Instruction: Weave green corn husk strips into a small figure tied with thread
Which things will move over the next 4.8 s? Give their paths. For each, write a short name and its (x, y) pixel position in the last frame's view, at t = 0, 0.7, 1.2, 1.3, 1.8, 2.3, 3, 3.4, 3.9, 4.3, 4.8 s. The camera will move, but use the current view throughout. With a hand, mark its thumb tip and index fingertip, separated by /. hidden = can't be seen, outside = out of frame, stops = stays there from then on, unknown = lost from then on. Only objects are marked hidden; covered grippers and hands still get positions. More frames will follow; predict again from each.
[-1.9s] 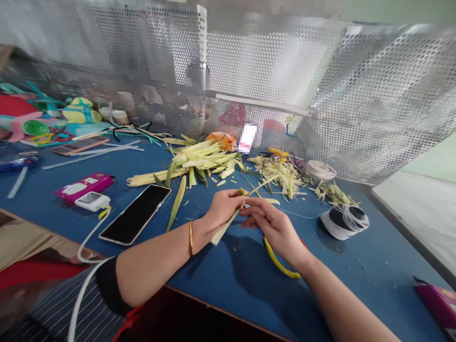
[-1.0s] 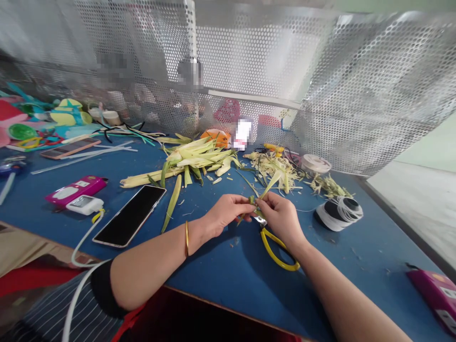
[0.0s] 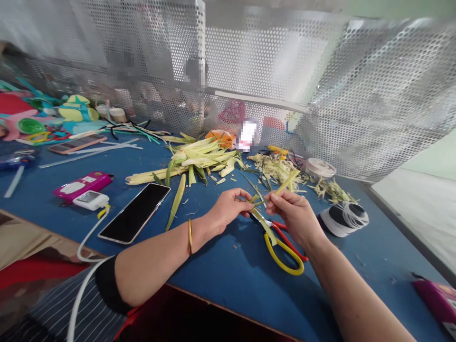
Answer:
woven green corn husk figure: (254, 202) (255, 202) (257, 205) (257, 205) (254, 200) (256, 202) (256, 214) (267, 230) (267, 226) (265, 222) (256, 206)
left hand: (254, 206)/(251, 201) (255, 206)/(249, 203) (257, 210)/(253, 203) (257, 210)/(255, 203) (256, 208)/(258, 205) (256, 209)/(259, 208) (254, 219)/(253, 226) (264, 240)/(263, 244) (265, 234)/(269, 237) (270, 230)/(262, 234) (263, 211)/(258, 217)
right hand: (270, 196)/(267, 199) (262, 206)/(268, 220) (260, 210)/(271, 224) (260, 210)/(270, 224) (259, 204)/(258, 202) (262, 202)/(258, 206) (258, 207)/(257, 214) (270, 195)/(273, 205) (283, 185)/(284, 194) (276, 189)/(277, 196) (271, 193)/(269, 186)

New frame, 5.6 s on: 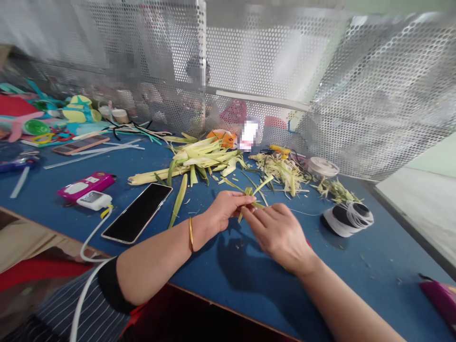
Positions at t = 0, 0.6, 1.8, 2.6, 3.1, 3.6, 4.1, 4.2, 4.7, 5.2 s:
woven green corn husk figure: (249, 195) (249, 197) (249, 193) (250, 192) (259, 210) (259, 210) (251, 195) stops
left hand: (259, 199)/(254, 203) (261, 195)/(255, 201) (253, 196)/(251, 195) (252, 195)/(254, 191) (268, 205)/(263, 212) (267, 209)/(262, 216) (259, 199)/(257, 192) (260, 200)/(258, 194) (261, 200)/(259, 197) (256, 199)/(257, 195)
right hand: (254, 220)/(243, 214) (237, 237)/(238, 245) (257, 209)/(261, 222) (258, 202)/(260, 215) (265, 196)/(267, 206) (268, 194)/(266, 203) (248, 210)/(251, 216) (248, 210)/(250, 220) (250, 212)/(254, 226) (265, 200)/(262, 198)

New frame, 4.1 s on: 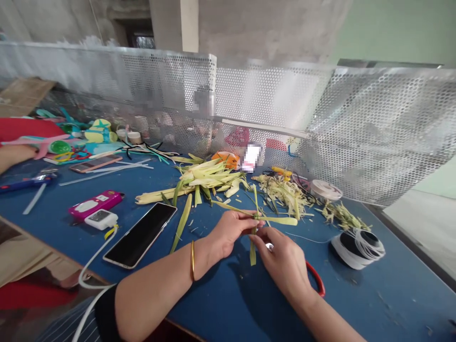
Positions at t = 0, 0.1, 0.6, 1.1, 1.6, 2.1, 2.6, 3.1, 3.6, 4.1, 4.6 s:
woven green corn husk figure: (256, 219) (259, 222) (260, 222) (257, 219) (255, 219) (264, 235) (264, 241) (268, 244) (260, 221) (261, 226) (255, 216)
left hand: (264, 223)/(263, 216) (265, 225)/(264, 218) (267, 225)/(264, 222) (261, 223)/(262, 219) (257, 220)/(257, 221) (272, 234)/(263, 241) (277, 247)/(263, 256) (275, 253)/(275, 261) (264, 224)/(265, 220) (265, 228)/(265, 223) (258, 219)/(258, 218)
right hand: (254, 235)/(257, 243) (253, 235)/(256, 247) (255, 238)/(260, 254) (271, 226)/(267, 222) (268, 231)/(270, 246) (270, 223)/(275, 236) (266, 228)/(267, 230) (267, 225)/(270, 237) (252, 238)/(260, 257) (254, 239)/(265, 257) (264, 228)/(266, 229)

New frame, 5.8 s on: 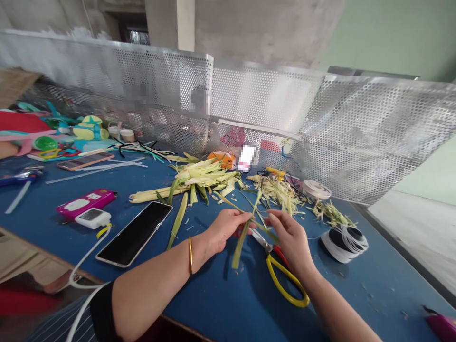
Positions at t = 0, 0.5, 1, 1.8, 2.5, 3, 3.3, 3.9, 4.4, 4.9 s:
woven green corn husk figure: (251, 219) (250, 218) (252, 217) (258, 220) (255, 227) (252, 217) (256, 221) (250, 219) (250, 217) (260, 234)
left hand: (254, 214)/(255, 221) (257, 221)/(253, 217) (256, 220)/(254, 214) (260, 224)/(261, 223) (261, 226)/(258, 231) (252, 217)/(254, 217) (259, 221)/(261, 220) (251, 212)/(256, 219) (253, 217)/(253, 219) (265, 235)/(262, 243)
right hand: (270, 213)/(267, 213) (244, 229)/(244, 240) (264, 220)/(262, 217) (264, 222)/(260, 228) (263, 224)/(260, 228) (262, 224)/(261, 221) (259, 227)/(255, 228) (259, 223)/(261, 216) (263, 232)/(256, 218) (261, 221)/(265, 231)

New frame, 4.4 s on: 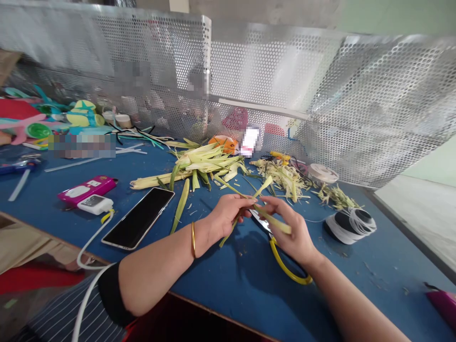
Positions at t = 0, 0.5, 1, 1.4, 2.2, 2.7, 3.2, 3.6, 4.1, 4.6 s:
woven green corn husk figure: (253, 201) (264, 218) (263, 228) (253, 215) (248, 201) (252, 205) (262, 210) (262, 204) (253, 203) (267, 212)
left hand: (257, 201)/(256, 203) (269, 218)/(265, 226) (275, 238)/(267, 248) (266, 211)/(260, 225) (248, 193)/(257, 199) (254, 195)/(261, 203) (264, 204)/(269, 211) (264, 207)/(264, 209) (257, 204)/(254, 204) (268, 215)/(268, 217)
right hand: (267, 215)/(260, 201) (265, 205)/(268, 215) (256, 214)/(258, 221) (262, 218)/(258, 221) (255, 220)/(251, 224) (247, 229)/(239, 227) (269, 204)/(269, 212) (267, 203)/(267, 211) (259, 217)/(252, 212) (272, 206)/(274, 217)

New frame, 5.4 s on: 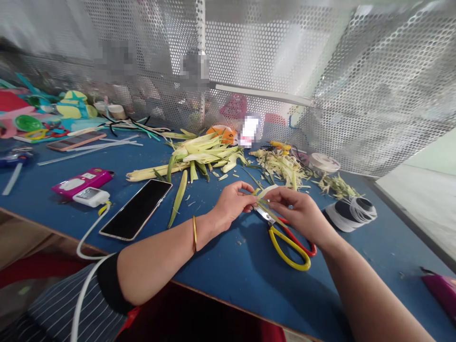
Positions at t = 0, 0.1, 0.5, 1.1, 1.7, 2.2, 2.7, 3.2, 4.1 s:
woven green corn husk figure: (259, 197) (259, 198) (258, 198) (262, 202) (262, 203) (268, 215) (272, 217) (268, 211) (261, 198)
left hand: (258, 198)/(254, 192) (257, 198)/(254, 193) (258, 200)/(254, 197) (262, 204)/(256, 201) (262, 210)/(259, 206) (262, 224)/(263, 228) (271, 224)/(271, 230) (275, 218)/(265, 224) (271, 203)/(262, 211)
right hand: (269, 203)/(264, 202) (272, 204)/(264, 206) (280, 188)/(273, 193) (265, 205)/(272, 214) (264, 203)/(264, 198) (267, 196)/(269, 206) (284, 182)/(283, 191) (280, 185)/(277, 187) (274, 188)/(271, 192)

